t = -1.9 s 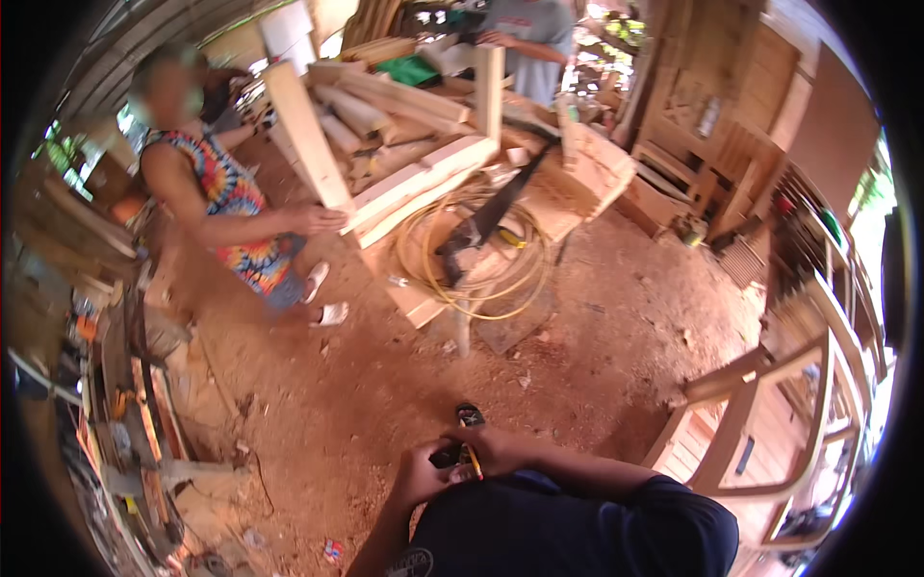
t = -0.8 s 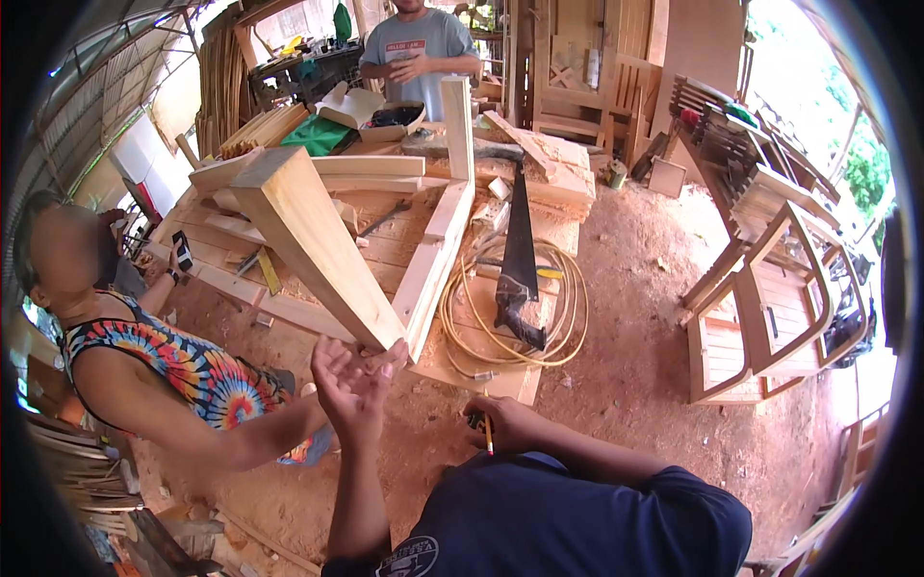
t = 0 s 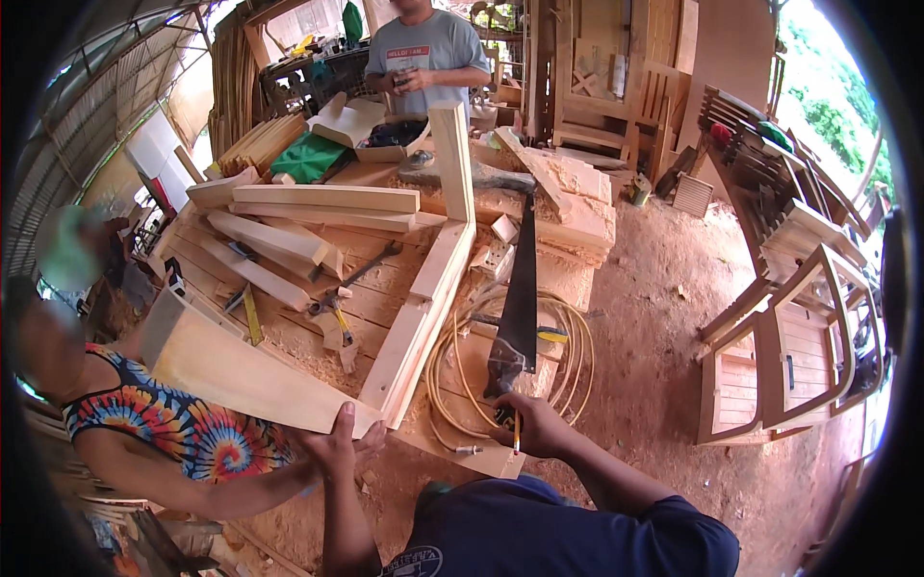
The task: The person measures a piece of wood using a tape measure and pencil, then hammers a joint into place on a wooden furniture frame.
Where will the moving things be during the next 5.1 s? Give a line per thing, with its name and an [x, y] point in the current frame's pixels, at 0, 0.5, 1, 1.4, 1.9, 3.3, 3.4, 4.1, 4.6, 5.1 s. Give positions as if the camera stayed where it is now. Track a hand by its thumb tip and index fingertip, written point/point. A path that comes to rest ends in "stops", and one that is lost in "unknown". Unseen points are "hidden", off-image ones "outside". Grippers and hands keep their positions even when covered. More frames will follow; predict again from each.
curved wooden leg piece: [245, 372] [247, 382] [283, 366] [377, 320] [470, 337] [375, 385] [374, 385] [366, 400] [369, 384] [374, 385]
yellow and black tape measure: [504, 415] [475, 422] [451, 420] [498, 419] [527, 403] [498, 403] [497, 403] [495, 409] [492, 382] [493, 384]
yellow pencil: [517, 431] [485, 440] [460, 438] [506, 439] [534, 419] [507, 416] [506, 416] [507, 423] [497, 397] [497, 402]
left hand: [346, 409]/[291, 398] [370, 420]/[340, 402] [365, 423]/[345, 409] [382, 406]/[337, 370] [404, 411]/[365, 369] [305, 392]/[299, 365] [296, 391]/[287, 366] [264, 380]/[266, 380] [257, 361]/[263, 370] [331, 393]/[324, 369]
right hand: [490, 436]/[497, 408] [458, 440]/[470, 414] [432, 437]/[447, 412] [474, 434]/[494, 409] [501, 415]/[521, 394] [492, 415]/[498, 370] [492, 415]/[497, 370] [474, 423]/[487, 394] [472, 394]/[489, 363] [473, 401]/[492, 365]

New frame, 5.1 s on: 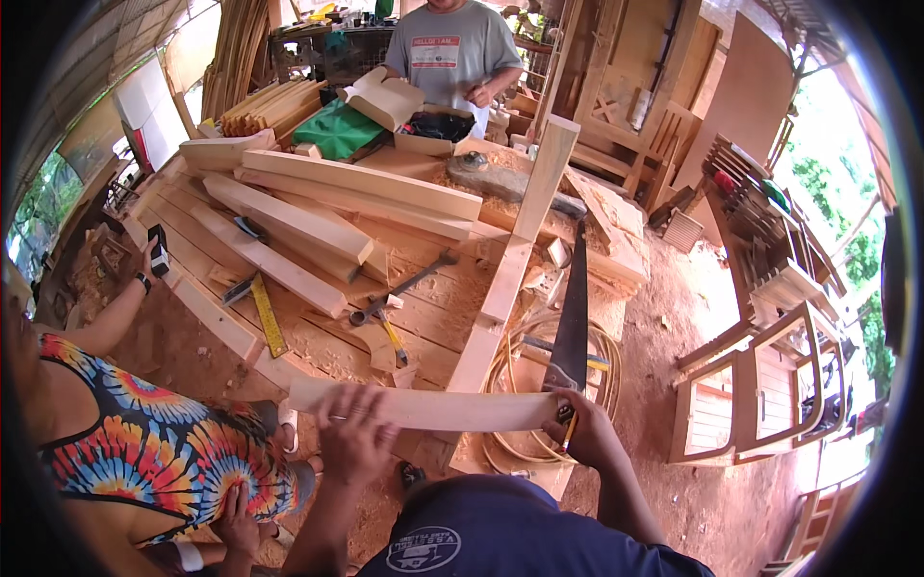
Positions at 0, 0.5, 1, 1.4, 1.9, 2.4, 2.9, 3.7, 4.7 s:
curved wooden leg piece: [427, 410] [419, 407] [408, 404] [423, 405] [423, 405] [423, 405] [423, 405] [423, 405] [451, 411]
yellow and black tape measure: [564, 413] [551, 409] [506, 404] [458, 436] [503, 435] [576, 418] [574, 413] [571, 414] [590, 409]
yellow pencil: [569, 430] [557, 428] [526, 412] [468, 435] [507, 439] [585, 417] [580, 414] [565, 407] [588, 412]
left hand: [389, 423]/[379, 393] [293, 399]/[291, 388] [279, 399]/[284, 402] [430, 433]/[428, 420] [377, 414]/[377, 413] [275, 385]/[282, 392] [286, 387]/[284, 395] [318, 391]/[287, 374] [494, 408]/[474, 385]
right hand: [545, 429]/[562, 393] [528, 438]/[540, 379] [493, 423]/[492, 381] [450, 468]/[447, 399] [494, 461]/[484, 419] [571, 429]/[568, 407] [570, 426]/[564, 404] [561, 422]/[558, 398] [572, 426]/[598, 401]

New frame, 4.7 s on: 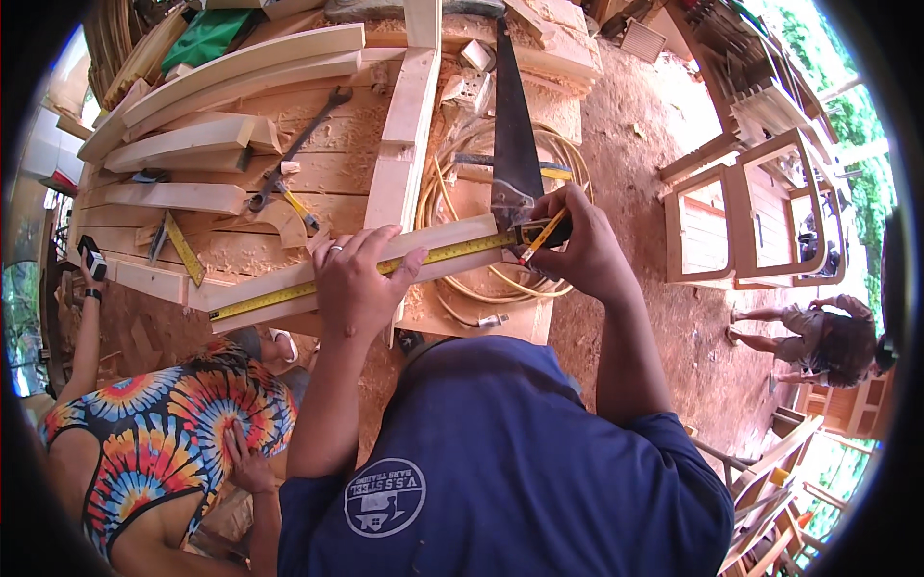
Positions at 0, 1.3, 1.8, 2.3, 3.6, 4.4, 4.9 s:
curved wooden leg piece: [378, 268] [370, 277] [373, 275] [372, 277] [373, 275] [373, 275] [358, 276]
yellow and black tape measure: [546, 231] [530, 242] [519, 243] [518, 244] [519, 245] [518, 244] [524, 238]
yellow pencil: [544, 235] [548, 248] [519, 274] [518, 273] hidden [518, 274] [538, 228]
right hand: [528, 256]/[554, 219] [501, 249]/[502, 236] [494, 278]/[484, 260] [493, 278]/[480, 261] unknown

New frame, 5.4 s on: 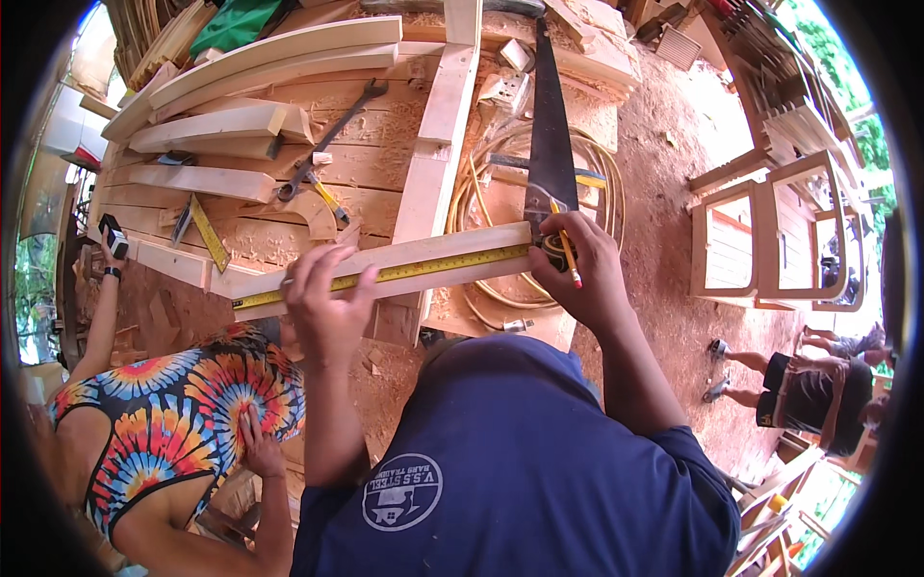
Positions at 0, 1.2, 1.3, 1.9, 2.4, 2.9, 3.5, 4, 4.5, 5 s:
yellow and black tape measure: [554, 250] [576, 234] [626, 231] [761, 214] [751, 146] [764, 114] [783, 55] [791, 41] [787, 42] [789, 56]
yellow pencil: [566, 245] [581, 255] [629, 248] [755, 247] [754, 162] [775, 148] [789, 77] [797, 66] [793, 61] [791, 71]
left hand: [369, 271]/[349, 254] [330, 263]/[318, 260] [327, 252]/[325, 243] [398, 35]/[397, 29] [435, 29]/[429, 30] [448, 30]/[443, 29] stops
right hand: [536, 255]/[548, 233] [574, 245]/[564, 226] [626, 235]/[617, 216] [755, 221]/[754, 218] [746, 134]/[747, 130] [763, 115]/[765, 112] [772, 43]/[774, 40] [779, 27]/[780, 18] [774, 19]/[778, 13] [776, 29]/[778, 21]

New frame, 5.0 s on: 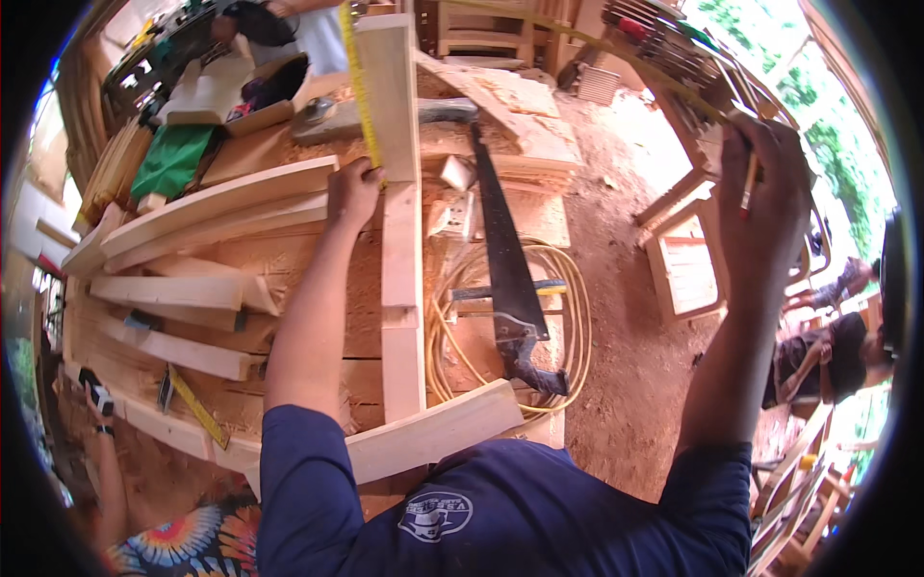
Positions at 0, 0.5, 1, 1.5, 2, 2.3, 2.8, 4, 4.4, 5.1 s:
yellow and black tape measure: [739, 133] [660, 322] [790, 425] [837, 372] [852, 238] [820, 158] [801, 133] [798, 135] [795, 129] [792, 123]
yellow pencil: [749, 179] [667, 327] [781, 429] [837, 373] hidden hidden hidden hidden hidden hidden
left hand: [383, 167]/[377, 168] [364, 180]/[365, 173] [557, 238]/[554, 236] [674, 292]/[679, 278] [563, 392]/[551, 390] [643, 268]/[639, 269] [603, 345]/[598, 351] [605, 338]/[600, 342] [619, 304]/[616, 306] [619, 316]/[615, 320]
right hand: [735, 133]/[736, 118] [655, 319]/[654, 316] [779, 416]/[780, 413] [835, 369]/[835, 368] [851, 241]/[851, 241] [821, 160]/[819, 161] [801, 135]/[800, 137] [798, 138]/[798, 137] [796, 137]/[794, 132] [794, 129]/[791, 126]

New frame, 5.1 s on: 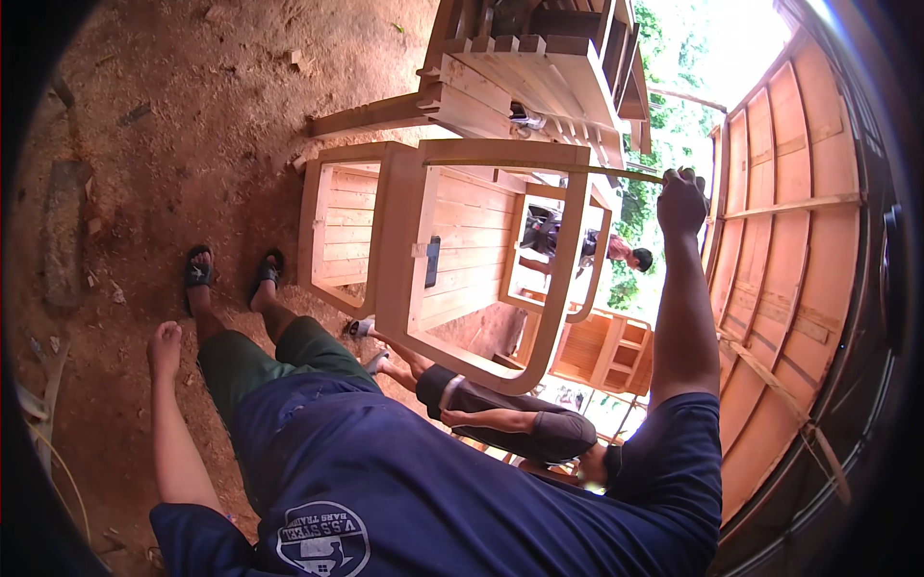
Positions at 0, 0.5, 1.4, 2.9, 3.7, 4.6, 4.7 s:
yellow and black tape measure: [674, 179] [676, 189] [679, 196] [674, 196] hidden outside outside
yellow pencil: hidden hidden [686, 186] hidden hidden outside outside
left hand: [176, 326]/[175, 324] [187, 332]/[184, 331] [218, 322]/[215, 320] [205, 320]/[203, 319] [217, 406]/[216, 406] [169, 576]/[160, 564] outside/[154, 575]
right hand: [669, 189]/[668, 180] [672, 190]/[669, 190] [676, 193]/[677, 187] [668, 198]/[666, 193] [315, 221]/[318, 206] outside unknown

